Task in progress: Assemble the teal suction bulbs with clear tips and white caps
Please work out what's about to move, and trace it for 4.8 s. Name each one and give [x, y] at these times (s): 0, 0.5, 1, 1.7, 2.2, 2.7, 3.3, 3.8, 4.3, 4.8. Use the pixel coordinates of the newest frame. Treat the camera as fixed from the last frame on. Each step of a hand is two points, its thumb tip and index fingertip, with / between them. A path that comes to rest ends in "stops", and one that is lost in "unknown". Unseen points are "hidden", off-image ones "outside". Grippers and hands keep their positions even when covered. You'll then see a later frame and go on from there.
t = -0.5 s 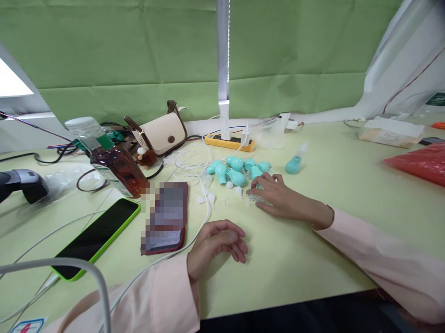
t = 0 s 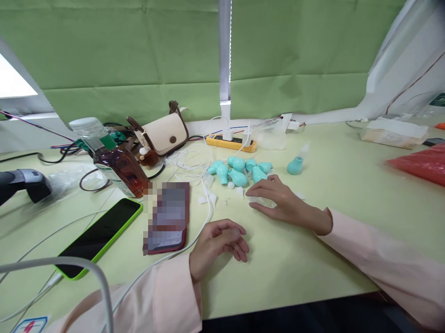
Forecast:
clear plastic tip connector: [260, 201] [238, 224] [239, 229] [238, 229] [235, 226] [236, 227] [238, 226] [239, 227] [240, 230] [241, 231]
tiny white valve insert: [250, 204] [250, 205] [249, 205] [243, 225] [240, 224] hidden hidden hidden hidden hidden
left hand: [242, 231]/[245, 234] [243, 228]/[243, 226] [247, 235]/[237, 226] [246, 234]/[242, 227] [245, 232]/[242, 224] [245, 233]/[241, 221] [244, 233]/[241, 220] [244, 237]/[240, 220] [243, 240]/[244, 224] [245, 241]/[243, 224]
right hand: [253, 204]/[247, 198] [246, 216]/[242, 211] [253, 209]/[248, 209] [247, 227]/[240, 224] [248, 227]/[236, 225] [247, 230]/[235, 227] [244, 234]/[240, 220] [246, 237]/[241, 223] [246, 239]/[244, 228] [247, 242]/[242, 228]

